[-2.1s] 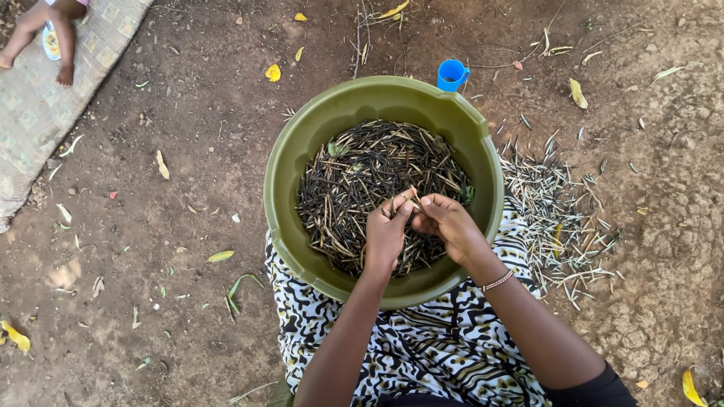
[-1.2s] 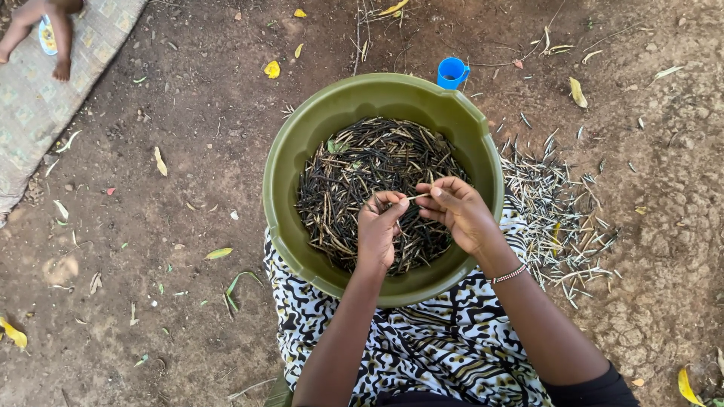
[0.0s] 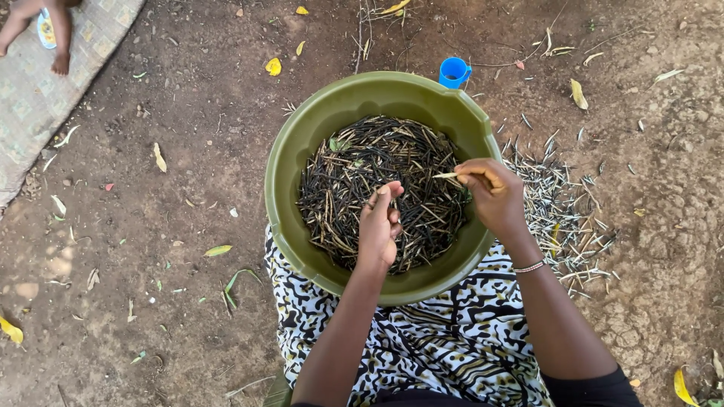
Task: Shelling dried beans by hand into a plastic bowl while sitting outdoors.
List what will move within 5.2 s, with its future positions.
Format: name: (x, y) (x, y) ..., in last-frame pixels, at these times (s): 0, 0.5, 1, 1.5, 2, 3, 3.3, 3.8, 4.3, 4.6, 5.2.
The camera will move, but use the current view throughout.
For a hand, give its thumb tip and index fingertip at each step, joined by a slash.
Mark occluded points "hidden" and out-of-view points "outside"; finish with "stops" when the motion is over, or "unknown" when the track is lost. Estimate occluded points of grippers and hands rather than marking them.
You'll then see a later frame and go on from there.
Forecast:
dark dried bean pod: hidden (394, 213) (412, 197) (411, 201) (413, 201) (415, 195) (420, 205) (416, 199) (428, 186) (417, 196) (413, 194)
left hand: (384, 190)/(398, 186) (384, 186)/(408, 175) (406, 192)/(414, 187) (405, 191)/(402, 185) (408, 194)/(408, 187) (415, 197)/(408, 191) (416, 199)/(412, 193) (413, 196)/(410, 185) (397, 189)/(407, 182) (403, 190)/(415, 185) (396, 191)/(404, 190)
right hand: (459, 175)/(459, 175) (529, 148)/(553, 127) (417, 203)/(409, 207) (416, 207)/(413, 208) (419, 202)/(416, 205) (423, 198)/(421, 200) (429, 194)/(424, 194) (426, 196)/(421, 190) (454, 183)/(435, 173) (434, 196)/(428, 173) (425, 196)/(424, 194)

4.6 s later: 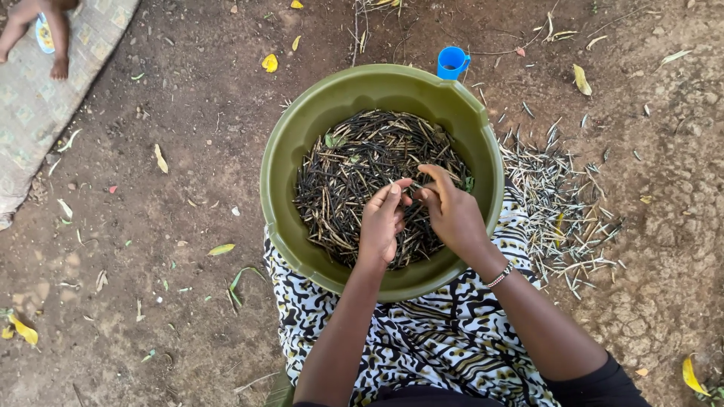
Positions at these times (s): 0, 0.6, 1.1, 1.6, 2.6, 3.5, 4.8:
dark dried bean pod: (412, 191) (407, 189) (405, 192) (391, 216) (412, 196) (409, 199) (489, 169)
left hand: (397, 185)/(409, 180) (390, 187)/(398, 186) (388, 185)/(397, 186) (344, 193)/(352, 203) (404, 190)/(404, 191) (406, 195)/(399, 189) (348, 192)/(382, 180)
right hand: (428, 191)/(421, 167) (419, 191)/(418, 189) (414, 194)/(414, 189) (398, 226)/(397, 219) (422, 192)/(412, 198) (416, 201)/(414, 195) (514, 142)/(493, 143)

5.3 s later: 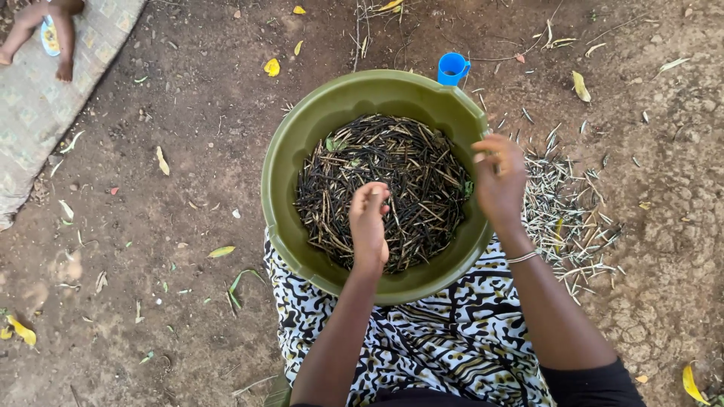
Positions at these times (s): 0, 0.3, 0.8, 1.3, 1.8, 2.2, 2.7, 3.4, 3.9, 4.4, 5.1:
left hand: (380, 189)/(384, 187) (417, 219)/(414, 207) (419, 237)/(407, 229) (403, 253)/(403, 252) (388, 292)/(382, 308) (381, 299)/(379, 295) (380, 265)/(376, 277) (365, 257)/(369, 259) (377, 250)/(378, 269) (380, 252)/(387, 262) (379, 249)/(391, 252)
right hand: (485, 153)/(475, 148) (458, 172)/(452, 167) (440, 199)/(435, 194) (429, 240)/(425, 228) (420, 264)/(418, 247) (392, 244)/(391, 233) (396, 237)/(401, 244) (389, 237)/(396, 246) (397, 236)/(402, 242) (394, 241)/(398, 244) (392, 241)/(390, 240)

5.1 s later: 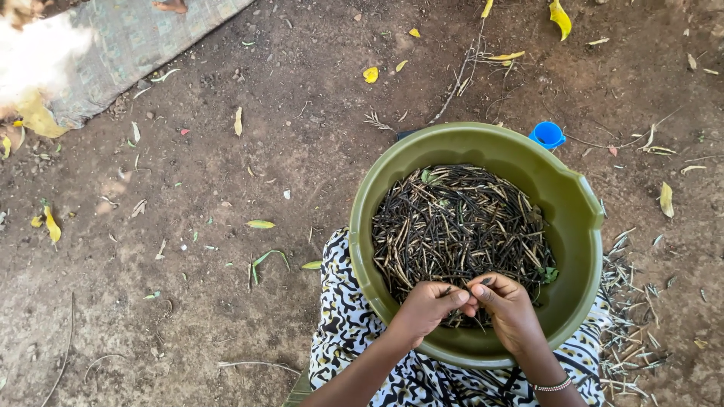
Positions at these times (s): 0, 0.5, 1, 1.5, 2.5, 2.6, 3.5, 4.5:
left hand: (468, 294)/(477, 300) (471, 298)/(473, 305) (463, 289)/(470, 300) (462, 288)/(470, 302) (458, 289)/(464, 290) (458, 290)/(463, 289) (463, 295)/(474, 306) (453, 277)/(471, 279)
right hand: (474, 288)/(470, 286) (473, 287)/(471, 293) (479, 284)/(468, 280) (465, 293)/(467, 284) (505, 269)/(485, 255) (478, 281)/(466, 264) (486, 280)/(477, 278) (452, 303)/(443, 300)

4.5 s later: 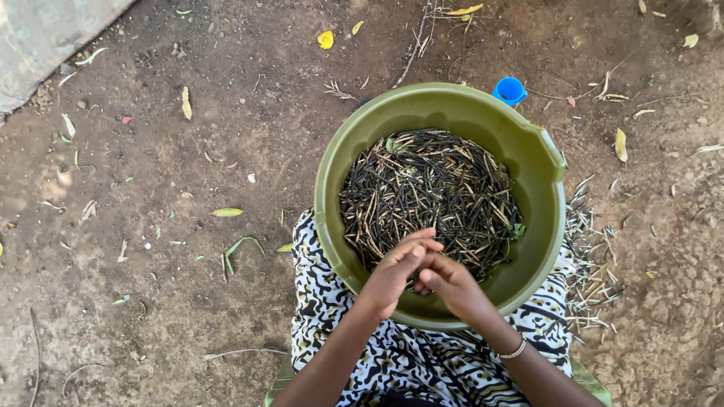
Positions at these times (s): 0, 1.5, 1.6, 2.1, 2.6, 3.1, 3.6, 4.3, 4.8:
left hand: (422, 246)/(440, 246) (430, 259)/(430, 250) (432, 259)/(430, 250) (423, 247)/(431, 238) (407, 236)/(415, 242) (427, 247)/(429, 250) (430, 252)/(432, 260) (427, 249)/(429, 254) (426, 249)/(428, 252)
right hand: (423, 272)/(414, 269) (424, 271)/(422, 284) (424, 270)/(421, 283) (436, 259)/(421, 263) (443, 252)/(431, 255) (434, 259)/(429, 261) (441, 255)/(429, 264) (438, 256)/(430, 259) (452, 248)/(448, 243)

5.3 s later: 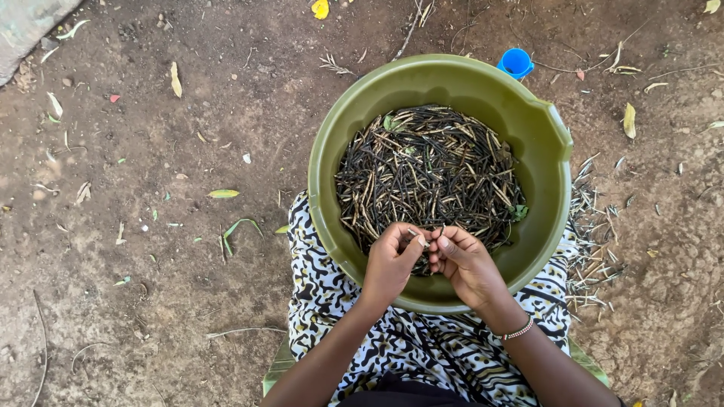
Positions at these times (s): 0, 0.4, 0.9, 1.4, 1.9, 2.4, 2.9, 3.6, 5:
small bunch of dried bean pods: (425, 241) (421, 245) (428, 243) (418, 241) (424, 242) (438, 241) (443, 238) (438, 238) (432, 239)
left hand: (419, 237)/(425, 237) (408, 227)/(422, 239) (415, 226)/(432, 236) (407, 226)/(423, 230) (401, 225)/(405, 235) (431, 241)/(433, 243) (423, 236)/(430, 238) (430, 240)/(432, 240) (419, 240)/(431, 216)
right hand: (440, 239)/(433, 234) (427, 253)/(431, 248) (434, 245)/(434, 241) (454, 235)/(449, 233) (443, 238)/(439, 235) (440, 241)/(446, 242) (443, 238)/(449, 235) (441, 244)/(451, 245) (424, 247)/(433, 242)

